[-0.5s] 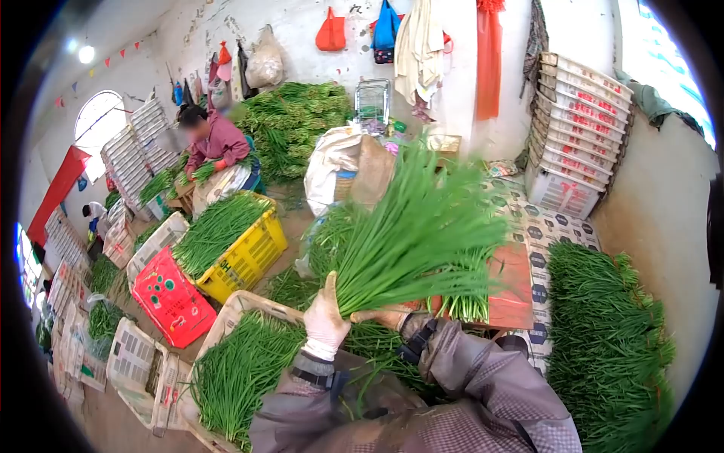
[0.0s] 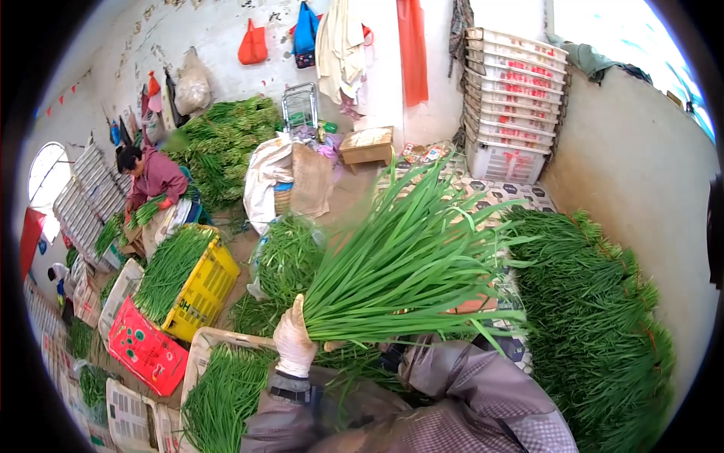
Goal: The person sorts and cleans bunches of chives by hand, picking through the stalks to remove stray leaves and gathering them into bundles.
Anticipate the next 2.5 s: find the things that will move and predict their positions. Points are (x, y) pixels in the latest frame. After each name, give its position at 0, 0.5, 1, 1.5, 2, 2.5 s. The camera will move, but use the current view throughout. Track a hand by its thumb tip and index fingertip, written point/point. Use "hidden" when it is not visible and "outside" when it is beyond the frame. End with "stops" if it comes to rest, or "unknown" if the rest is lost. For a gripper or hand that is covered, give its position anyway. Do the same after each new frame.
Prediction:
bunch of green chives: (402, 266) (449, 222) (430, 223) (350, 287) (330, 222) (402, 187)
left hand: (314, 323)/(297, 294) (372, 301)/(363, 267) (419, 329)/(380, 280) (384, 347)/(375, 320) (345, 283)/(347, 276) (395, 211)/(376, 192)
right hand: (332, 347)/(321, 311) (400, 287)/(385, 268) (418, 273)/(402, 260) (373, 348)/(361, 326) (355, 289)/(340, 270) (404, 214)/(396, 206)

